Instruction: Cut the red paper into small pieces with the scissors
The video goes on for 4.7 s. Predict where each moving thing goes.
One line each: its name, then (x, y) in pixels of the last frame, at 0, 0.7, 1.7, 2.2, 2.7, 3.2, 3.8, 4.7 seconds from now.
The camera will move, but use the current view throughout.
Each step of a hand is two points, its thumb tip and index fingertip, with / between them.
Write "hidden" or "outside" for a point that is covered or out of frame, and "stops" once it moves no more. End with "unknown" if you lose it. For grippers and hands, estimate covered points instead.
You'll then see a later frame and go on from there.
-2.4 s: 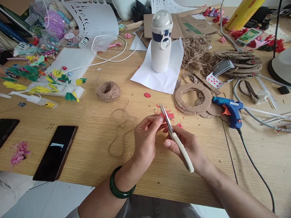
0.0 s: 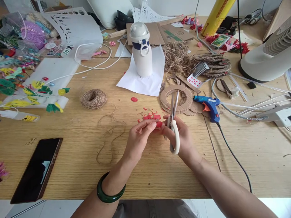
white-handled scissors: (173, 122) (160, 132) (159, 132) (160, 131) (159, 132) (163, 126) (174, 121) (173, 121)
small red paper piece: (158, 124) (150, 120) (149, 120) (149, 119) (148, 119) (148, 119) (158, 125) (159, 126)
left hand: (157, 123)/(160, 122) (149, 119)/(150, 121) (149, 118)/(150, 121) (148, 117)/(148, 120) (146, 116)/(147, 118) (147, 116)/(148, 117) (154, 121)/(159, 123) (157, 123)/(158, 126)
right hand: (159, 123)/(163, 119) (147, 141)/(152, 135) (148, 142)/(153, 136) (147, 143)/(156, 138) (147, 143)/(154, 138) (152, 130)/(156, 128) (161, 122)/(164, 118) (159, 125)/(163, 118)

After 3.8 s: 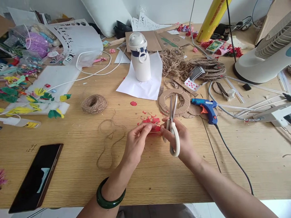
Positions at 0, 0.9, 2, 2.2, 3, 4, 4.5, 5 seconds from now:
white-handled scissors: (172, 124) (171, 124) (175, 124) (171, 125) (157, 136) stops
small red paper piece: (156, 128) (157, 129) (160, 128) (158, 129) (145, 122) stops
left hand: (153, 124)/(158, 126) (156, 127)/(157, 129) (157, 127)/(161, 128) (157, 128)/(158, 129) (144, 120)/(144, 125) (145, 121)/(145, 125) (145, 121)/(145, 125) (145, 121)/(146, 123)
right hand: (160, 126)/(163, 122) (157, 129)/(162, 122) (161, 126)/(165, 119) (157, 129)/(162, 123) (145, 147)/(153, 142) (145, 145)/(152, 141) stops

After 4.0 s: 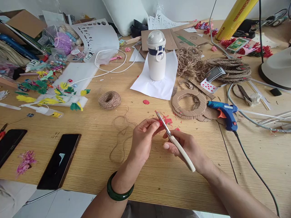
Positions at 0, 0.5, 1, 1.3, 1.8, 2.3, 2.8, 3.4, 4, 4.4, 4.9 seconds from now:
white-handled scissors: (171, 137) (171, 137) (171, 137) (171, 137) (174, 134) (186, 128) (185, 128) (178, 132) (175, 134) (183, 127) (184, 128)
small red paper piece: (161, 124) (161, 124) (160, 123) (160, 123) (159, 124) (169, 131) (172, 131) (164, 125) (161, 123) (162, 124) (171, 137)
left hand: (160, 122)/(159, 125) (160, 121)/(160, 125) (160, 121)/(161, 123) (159, 121)/(160, 122) (159, 120)/(158, 122) (168, 126)/(171, 128) (171, 128)/(171, 129) (165, 124)/(163, 126) (161, 122)/(161, 124) (161, 120)/(159, 122) (173, 136)/(172, 136)
right hand: (160, 146)/(165, 142) (160, 147)/(164, 142) (160, 146)/(166, 143) (160, 146)/(166, 144) (162, 141)/(168, 139) (172, 130)/(174, 125) (172, 130)/(175, 126) (167, 136)/(169, 134) (164, 140)/(167, 138) (171, 129)/(173, 127) (171, 133)/(175, 127)

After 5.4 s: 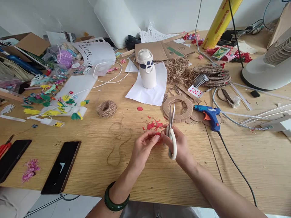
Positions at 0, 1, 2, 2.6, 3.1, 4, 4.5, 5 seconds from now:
white-handled scissors: (170, 130) (165, 134) (159, 141) (158, 140) (158, 141) (166, 134) (167, 134) (170, 132)
small red paper piece: (160, 137) (151, 134) (150, 127) (150, 128) (149, 129) (152, 132) (155, 139) (157, 137)
left hand: (159, 135)/(160, 135) (150, 134)/(150, 135) (150, 129)/(152, 131) (150, 129)/(152, 132) (149, 128)/(150, 131) (151, 131)/(152, 131) (156, 139)/(156, 141) (157, 139)/(158, 138)
right hand: (160, 133)/(164, 128) (153, 141)/(157, 136) (147, 148)/(153, 145) (148, 147)/(152, 145) (147, 149)/(152, 145) (155, 138)/(158, 134) (154, 141)/(159, 133) (157, 135)/(161, 129)

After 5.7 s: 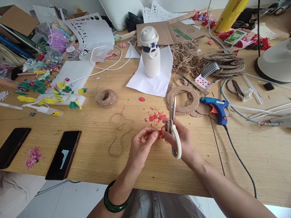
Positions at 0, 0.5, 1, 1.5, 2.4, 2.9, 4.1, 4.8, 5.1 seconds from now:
white-handled scissors: (173, 126) (164, 132) (165, 130) (172, 127) (161, 137) (159, 138) stops
small red paper piece: (160, 133) (151, 125) (149, 125) (159, 134) (149, 127) (148, 127) stops
left hand: (160, 132)/(160, 134) (150, 125)/(150, 127) (149, 125)/(148, 126) (159, 133)/(160, 135) (150, 127)/(149, 128) (148, 126)/(148, 127) (146, 125)/(147, 126) stops
right hand: (160, 131)/(164, 124) (152, 140)/(157, 135) (153, 137)/(158, 134) (158, 132)/(163, 125) (149, 148)/(153, 139) (148, 152)/(154, 144) (148, 149)/(155, 144) stops

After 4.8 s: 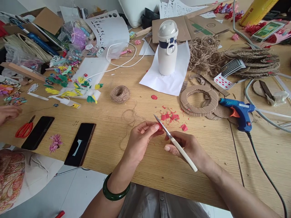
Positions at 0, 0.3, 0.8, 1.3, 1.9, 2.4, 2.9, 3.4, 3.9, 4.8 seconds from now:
white-handled scissors: (172, 139) (172, 139) (171, 139) (171, 139) (174, 134) (175, 134) (189, 129) (179, 134) (180, 133) (174, 140)
small red paper piece: (160, 127) (160, 127) (158, 126) (156, 126) (149, 120) (149, 111) (164, 126) (170, 142) (170, 142) (162, 126)
left hand: (160, 125)/(160, 126) (159, 124)/(159, 126) (157, 123)/(157, 125) (156, 122)/(156, 124) (147, 118)/(150, 118) (150, 110)/(149, 108) (169, 127)/(160, 110) (176, 138)/(164, 114) (173, 137)/(170, 120) (163, 126)/(162, 127)
right hand: (161, 148)/(167, 145) (161, 149)/(167, 145) (161, 149)/(166, 146) (160, 148)/(167, 148) (163, 139)/(170, 140) (164, 138)/(169, 140) (177, 131)/(179, 124) (174, 137)/(173, 126) (172, 136)/(174, 127) (162, 150)/(165, 142)

